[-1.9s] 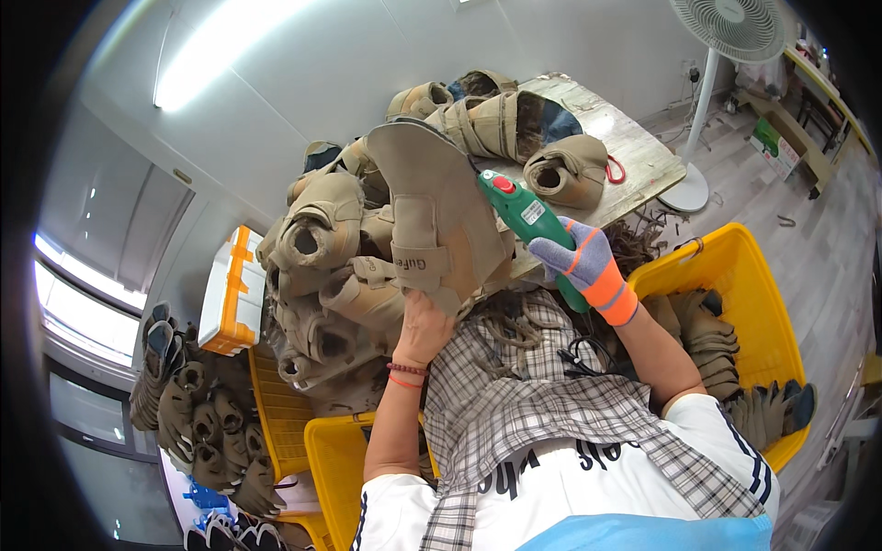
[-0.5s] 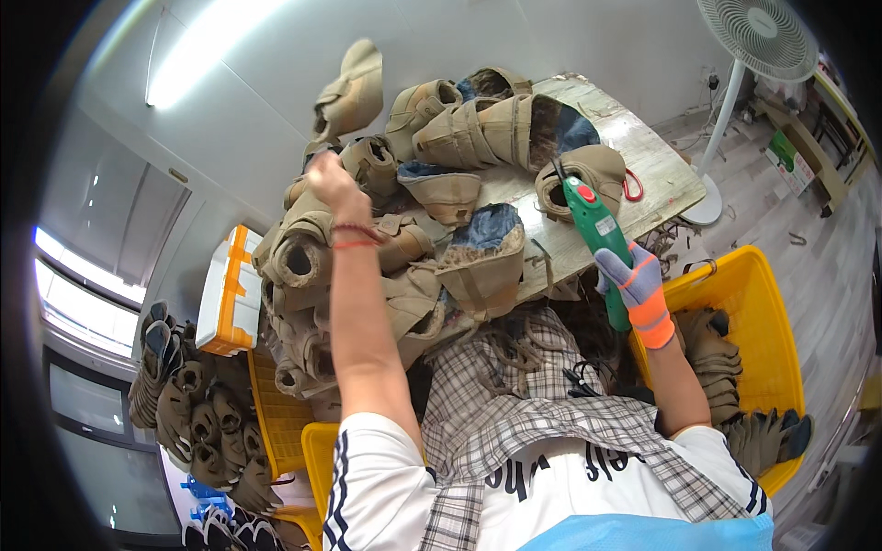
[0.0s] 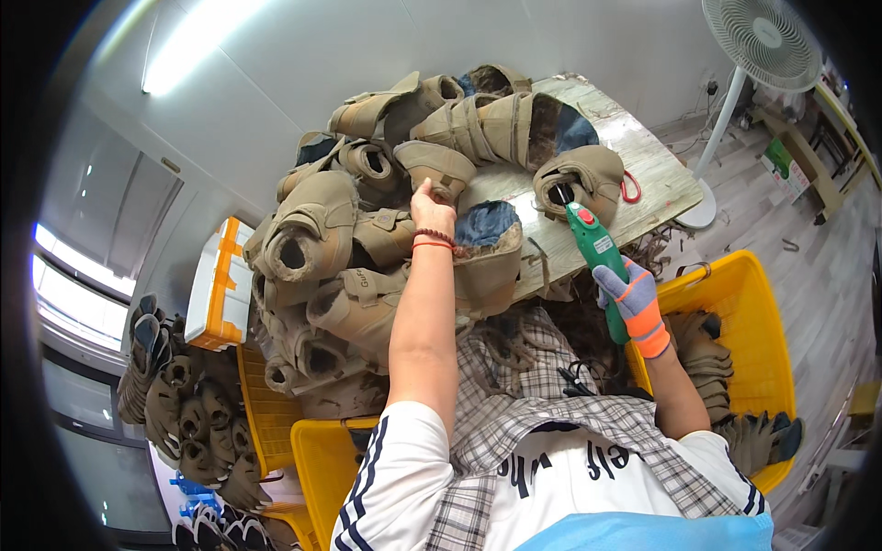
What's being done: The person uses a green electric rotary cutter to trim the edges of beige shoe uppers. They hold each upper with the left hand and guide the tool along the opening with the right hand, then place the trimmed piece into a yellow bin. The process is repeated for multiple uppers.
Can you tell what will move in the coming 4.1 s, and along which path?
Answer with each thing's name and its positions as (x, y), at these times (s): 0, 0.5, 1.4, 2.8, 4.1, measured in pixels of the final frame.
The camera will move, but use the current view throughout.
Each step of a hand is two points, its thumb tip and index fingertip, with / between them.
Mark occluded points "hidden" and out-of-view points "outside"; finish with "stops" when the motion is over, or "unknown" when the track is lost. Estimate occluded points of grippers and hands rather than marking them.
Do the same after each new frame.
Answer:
green electric cutter: (598, 252) (576, 269) (593, 298) (549, 302) (554, 264)
beige shoe upper: (437, 168) (431, 210) (443, 259) (432, 247) (446, 225)
left hand: (424, 178)/(431, 182) (361, 216)/(384, 208) (364, 261)/(380, 251) (384, 285)/(392, 252) (464, 316)/(454, 314)
right hand: (597, 270)/(599, 268) (576, 300)/(602, 259) (601, 323)/(623, 278) (548, 342)/(565, 289) (548, 294)/(554, 270)

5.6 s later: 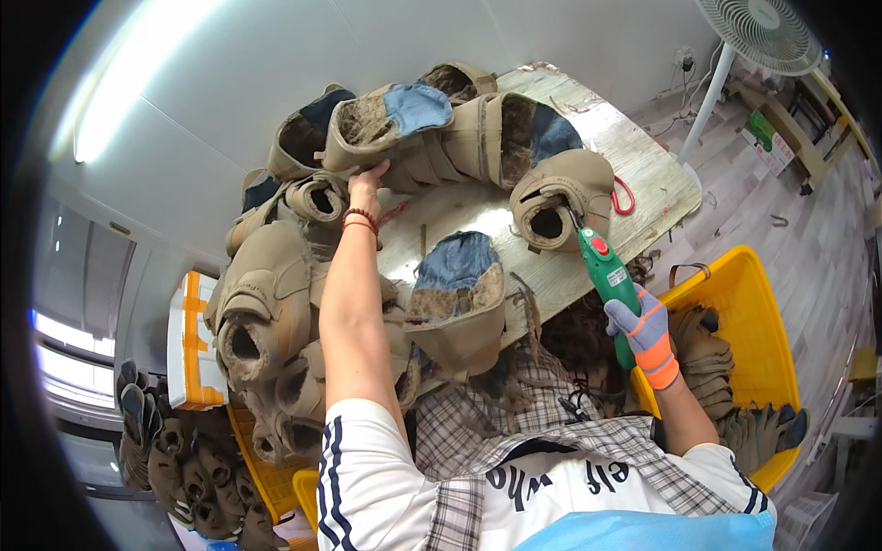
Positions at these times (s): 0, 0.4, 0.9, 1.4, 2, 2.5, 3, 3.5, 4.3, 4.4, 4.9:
green electric cutter: (611, 280) (619, 297) (583, 301) (554, 357) (548, 389) (528, 402) (510, 381) (513, 352) (545, 330) (563, 311) (623, 283)
beige shoe upper: (386, 128) (395, 128) (342, 193) (348, 289) (369, 304) (367, 307) (353, 314) (342, 297) (415, 324) (390, 311) (297, 149)
beige shoe upper: (420, 158) (430, 158) (388, 104) (383, 212) stops
left hand: (381, 162)/(370, 165) (382, 158)/(375, 159) (294, 197)/(300, 182) (249, 328)/(251, 319) (272, 342)/(270, 343) (286, 375)/(286, 369) (333, 411)/(319, 368) (404, 391)/(402, 385) (436, 411)/(437, 405) (418, 398)/(417, 391) (413, 219)/(402, 220)
right hand: (605, 304)/(609, 292) (609, 320)/(614, 307) (579, 338)/(591, 303) (565, 378)/(592, 337) (560, 408)/(583, 369) (536, 427)/(562, 382) (515, 429)/(532, 363) (514, 409)/(530, 339) (546, 373)/(542, 337) (562, 350)/(557, 317) (615, 308)/(616, 300)

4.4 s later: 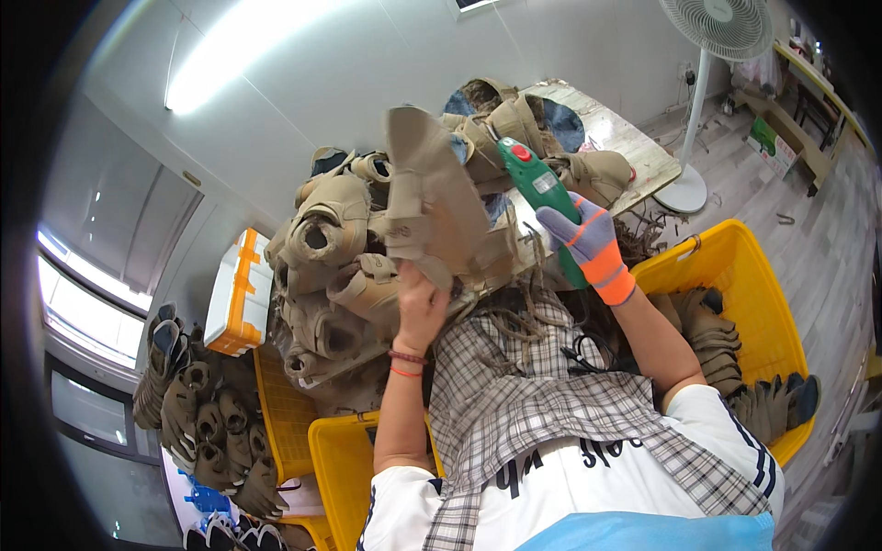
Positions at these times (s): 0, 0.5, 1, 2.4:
green electric cutter: (542, 193) (598, 206) (595, 222) (600, 236)
beige shoe upper: (434, 197) (374, 120) stops
left hand: (443, 280)/(443, 272) (452, 178)/(444, 180) (460, 154)/(451, 165) (443, 217)/(434, 191)
right hand: (541, 213)/(541, 205) (592, 221)/(596, 222) (589, 235)/(595, 231) (595, 261)/(604, 250)

